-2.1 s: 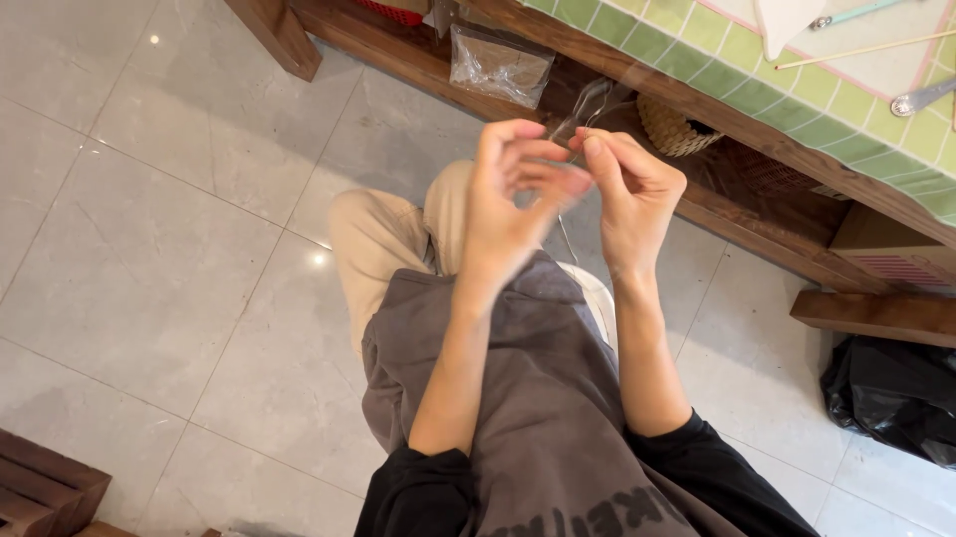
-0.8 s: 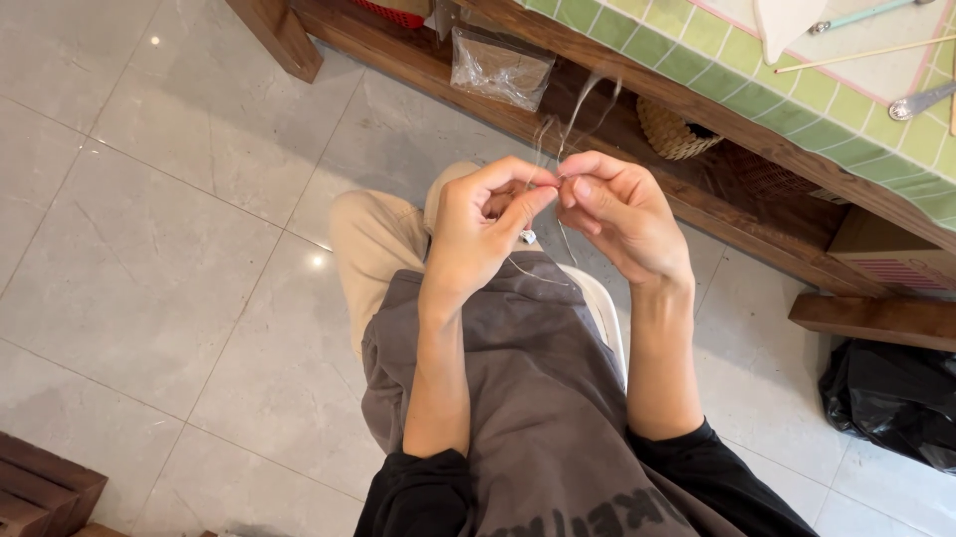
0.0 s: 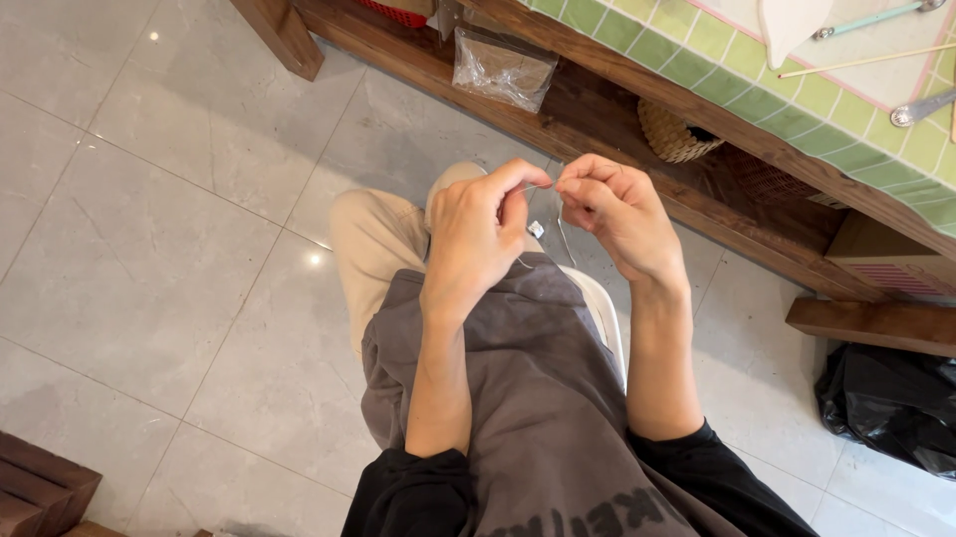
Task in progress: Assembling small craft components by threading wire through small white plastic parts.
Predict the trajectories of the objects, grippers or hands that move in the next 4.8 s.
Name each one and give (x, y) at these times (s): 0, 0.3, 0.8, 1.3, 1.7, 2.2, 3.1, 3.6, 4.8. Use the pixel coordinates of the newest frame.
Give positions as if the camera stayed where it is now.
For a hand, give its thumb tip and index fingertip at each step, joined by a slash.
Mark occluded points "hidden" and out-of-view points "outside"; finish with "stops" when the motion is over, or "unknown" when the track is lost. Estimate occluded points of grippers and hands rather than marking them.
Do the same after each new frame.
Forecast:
thin silver wire with small white plastic piece: (553, 186) (544, 192) (547, 190) (574, 201) (604, 186) (649, 166) (673, 144) (661, 149) (621, 161)
left hand: (519, 191)/(540, 183) (503, 187)/(521, 191) (510, 195)/(521, 209) (546, 205)/(560, 190) (524, 203)/(533, 209) (439, 181)/(440, 170) (621, 180)/(622, 81) (618, 180)/(621, 165) (611, 222)/(556, 175)
right hand: (571, 185)/(565, 189) (566, 194)/(561, 202) (575, 191)/(566, 193) (596, 193)/(584, 196) (730, 118)/(696, 124) (821, 123)/(789, 110) (678, 116)/(665, 110) (704, 119)/(698, 131) (730, 68)/(712, 67)

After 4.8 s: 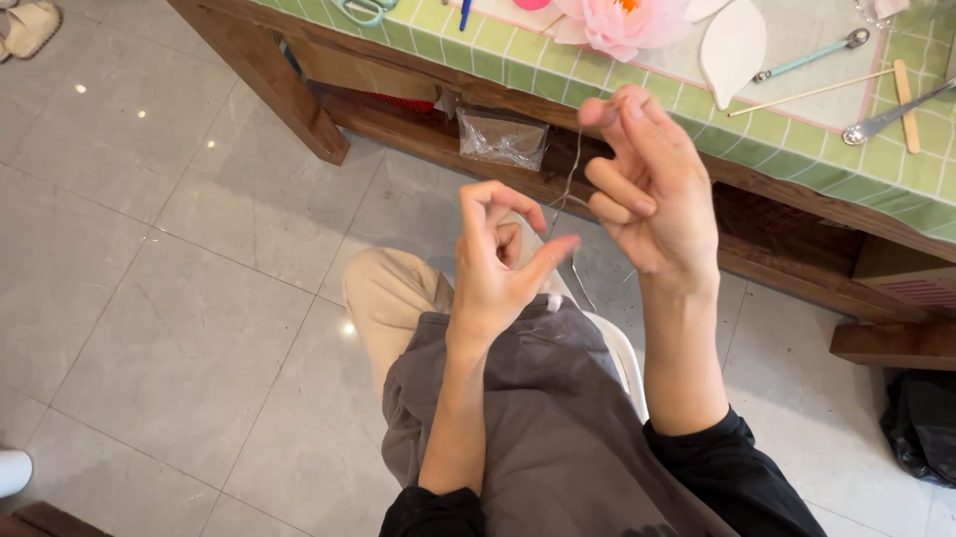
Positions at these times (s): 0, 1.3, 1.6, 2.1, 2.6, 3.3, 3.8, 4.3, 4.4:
thin silver wire with small white plastic piece: (569, 186) (542, 202) (541, 194) (542, 197) (562, 193) (553, 196) (547, 196) (545, 203) (549, 207)
left hand: (573, 240)/(518, 203) (532, 200)/(539, 204) (531, 194)/(538, 199) (533, 196)/(538, 204) (547, 197)/(553, 199) (541, 201)/(545, 201) (536, 199)/(537, 198) (540, 196)/(542, 203) (542, 198)/(547, 203)
right hand: (642, 105)/(625, 106) (545, 211)/(540, 187) (546, 197)/(539, 183) (564, 194)/(545, 189) (575, 179)/(566, 182) (563, 192)/(561, 189) (558, 192)/(553, 192) (563, 219)/(553, 198) (568, 220)/(560, 205)

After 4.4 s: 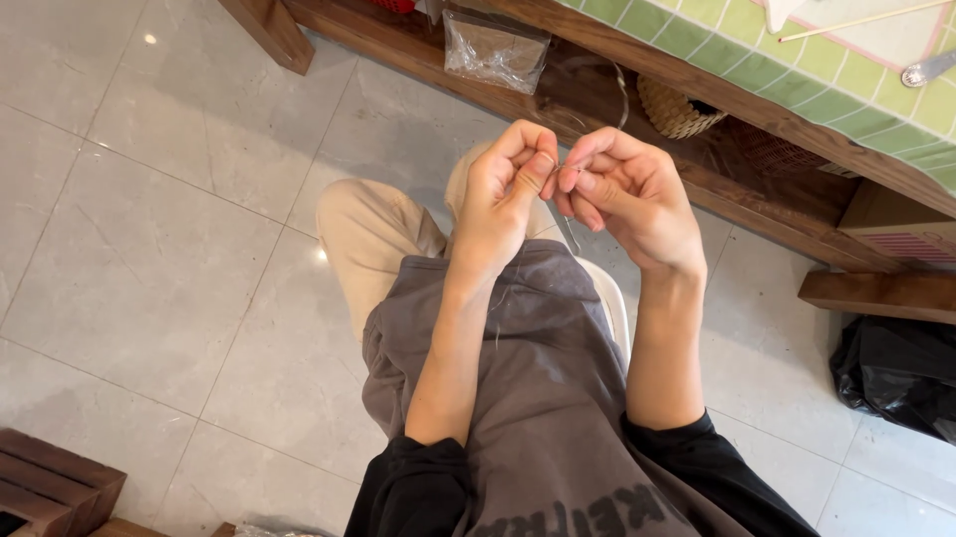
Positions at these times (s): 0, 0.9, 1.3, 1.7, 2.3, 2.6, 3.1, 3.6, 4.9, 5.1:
thin silver wire with small white plastic piece: (559, 163) (557, 145) (555, 177) (544, 163) (561, 147) (550, 149) (562, 137) (533, 148) (458, 160) (469, 129)
left hand: (550, 151)/(556, 158) (529, 156)/(528, 150) (537, 192)/(541, 187) (514, 171)/(521, 165) (525, 161)/(549, 160) (522, 159)/(523, 179) (520, 175)/(517, 195) (482, 171)/(481, 197) (395, 174)/(392, 207) (435, 206)/(417, 229)
right hand: (581, 179)/(574, 162) (580, 171)/(592, 158) (563, 139)/(568, 134) (571, 141)/(563, 146) (565, 122)/(568, 119) (587, 124)/(577, 99) (599, 93)/(602, 88) (581, 139)/(572, 116) (590, 206)/(576, 209) (574, 185)/(546, 163)

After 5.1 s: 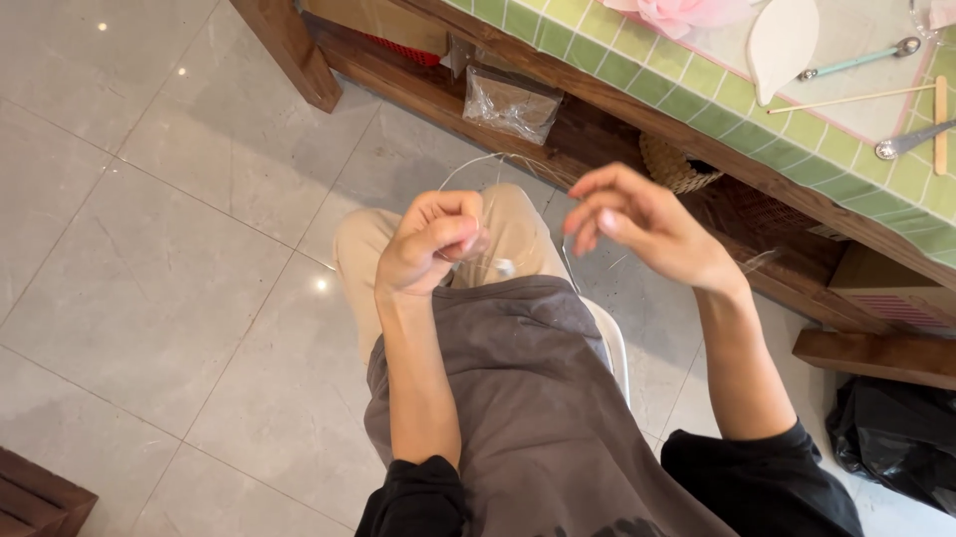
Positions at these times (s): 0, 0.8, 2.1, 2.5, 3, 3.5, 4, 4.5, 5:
thin silver wire with small white plastic piece: (508, 158) (527, 190) (559, 197) (556, 197) (553, 183) (559, 191) (550, 201) (555, 192) (559, 202)
left hand: (470, 224)/(450, 244) (478, 198)/(493, 196) (551, 221)/(554, 209) (542, 213)/(551, 202) (551, 206)/(557, 181) (559, 212)/(558, 213) (532, 209)/(526, 211) (540, 198)/(537, 191) (547, 201)/(540, 200)
right hand: (600, 216)/(574, 195) (559, 201)/(562, 200) (576, 203)/(575, 192) (585, 216)/(571, 196) (566, 181)/(568, 172) (576, 175)/(584, 169) (578, 204)/(573, 184) (578, 193)/(577, 186) (574, 214)/(573, 194)

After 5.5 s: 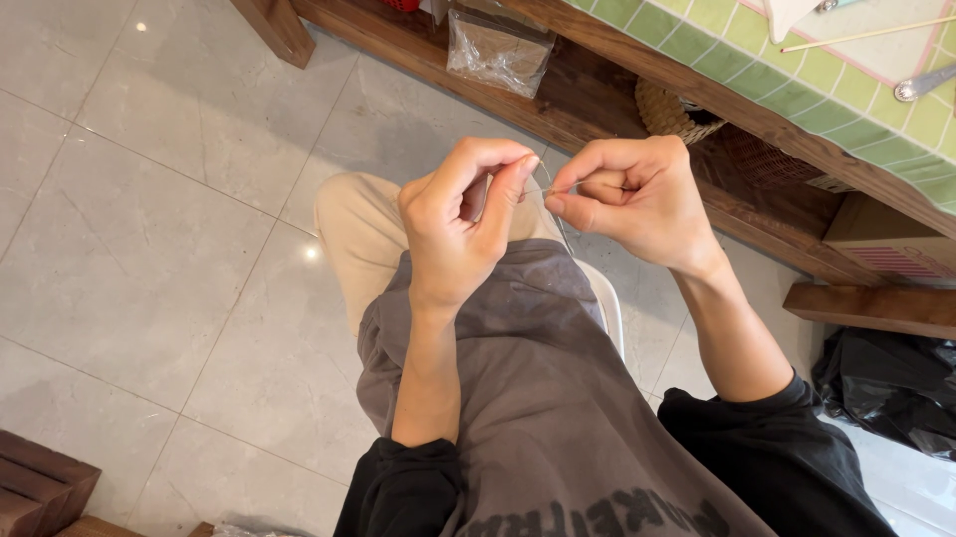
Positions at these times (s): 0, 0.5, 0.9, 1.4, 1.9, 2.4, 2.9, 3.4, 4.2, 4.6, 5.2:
thin silver wire with small white plastic piece: (541, 179) (548, 181) (549, 172) (541, 181) (595, 132) (576, 129) (526, 103) (414, 88) (626, 153) (586, 166) (645, 174)
left hand: (524, 160)/(519, 158) (538, 180)/(535, 176) (538, 169)/(534, 171) (528, 173)/(523, 175) (590, 187)/(591, 166) (502, 95)/(503, 109) (336, 46)/(334, 61) (327, 89)/(333, 99) (568, 109)/(616, 132) (589, 164)/(591, 149) (609, 178)/(633, 177)
right hand: (558, 200)/(559, 191) (557, 190)/(562, 183) (559, 187)/(567, 180) (555, 191)/(553, 159) (635, 110)/(615, 119) (666, 177)/(644, 184) (704, 151)/(697, 172) outside/(914, 131) (666, 109)/(671, 84) (779, 98)/(748, 91) (766, 136)/(731, 144)

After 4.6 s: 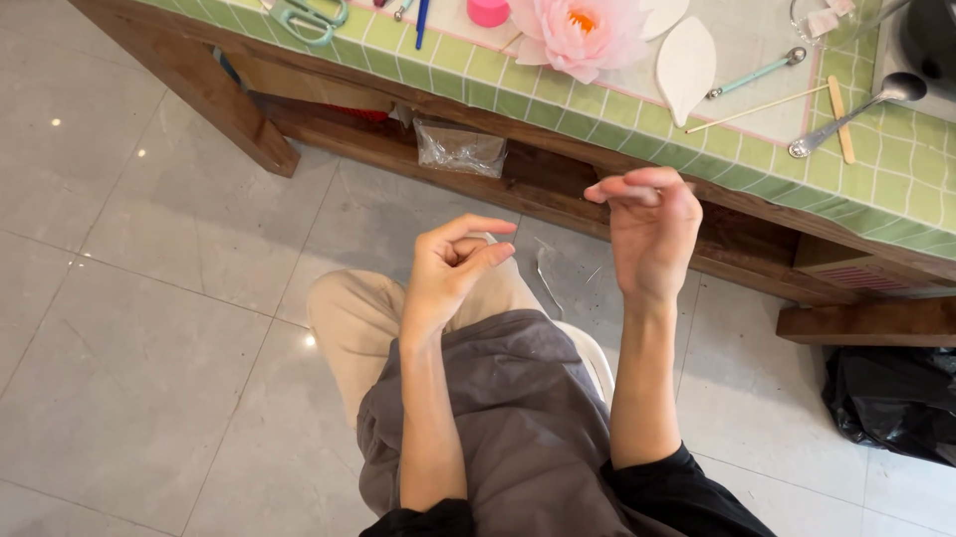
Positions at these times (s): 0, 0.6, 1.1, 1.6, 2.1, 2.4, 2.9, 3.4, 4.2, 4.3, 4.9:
thin silver wire with small white plastic piece: (508, 251) (554, 255) (526, 252) (517, 257) (501, 253) (499, 246) (494, 250) (506, 250) (507, 261) (507, 259) (504, 252)
left hand: (509, 249)/(511, 235) (525, 262)/(547, 258) (507, 255)/(521, 245) (510, 255)/(516, 242) (503, 256)/(502, 258) (496, 248)/(495, 256) (492, 243)/(495, 251) (500, 248)/(501, 251) (498, 262)/(498, 258) (496, 257)/(494, 261) (493, 253)/(492, 256)
right hand: (655, 181)/(628, 178) (647, 215)/(621, 223) (572, 225)/(559, 231) (542, 234)/(535, 254) (506, 248)/(506, 255) (512, 245)/(503, 248) (502, 274)/(499, 239) (518, 261)/(512, 244) (520, 263)/(514, 255) (519, 262)/(513, 254) (526, 253)/(524, 242)

